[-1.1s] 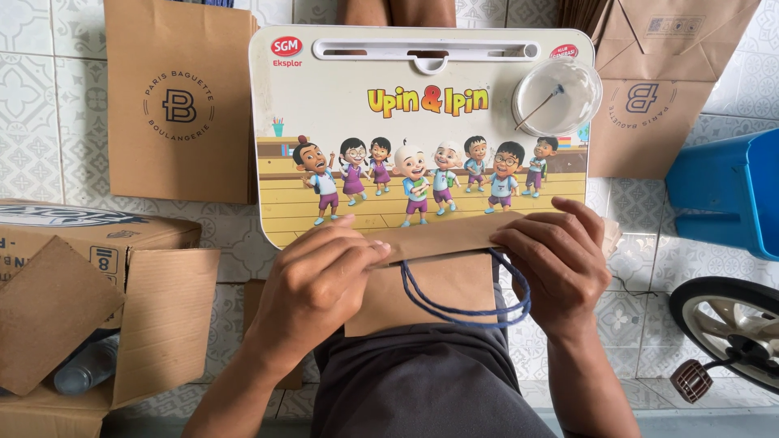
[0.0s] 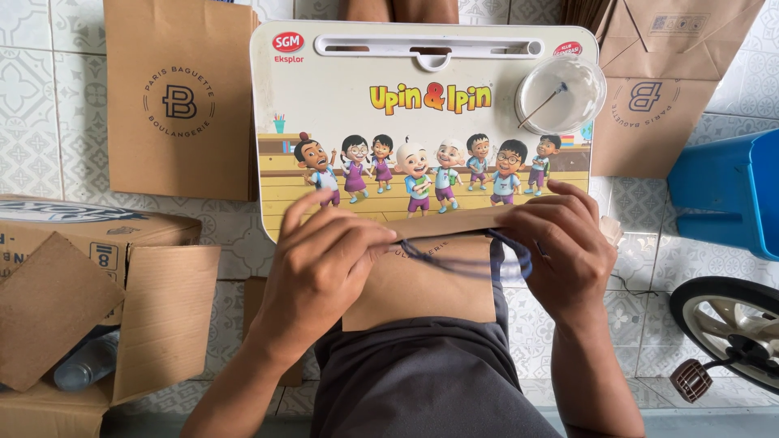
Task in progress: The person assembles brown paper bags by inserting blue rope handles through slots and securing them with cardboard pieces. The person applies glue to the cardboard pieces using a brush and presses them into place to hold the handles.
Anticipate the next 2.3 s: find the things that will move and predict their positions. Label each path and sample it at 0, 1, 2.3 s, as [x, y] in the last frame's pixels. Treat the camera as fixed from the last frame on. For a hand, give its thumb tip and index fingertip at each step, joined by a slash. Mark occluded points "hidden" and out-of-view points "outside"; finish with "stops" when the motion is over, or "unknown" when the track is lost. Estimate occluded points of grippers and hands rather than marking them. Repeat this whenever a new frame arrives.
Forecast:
brown paper bag with blue rope handles: [428, 268] [427, 264] [414, 219]
left hand: [370, 229]/[388, 241] [384, 221]/[401, 232] [410, 186]/[401, 141]
right hand: [503, 221]/[501, 222] [476, 227]/[485, 218] [402, 200]/[423, 137]

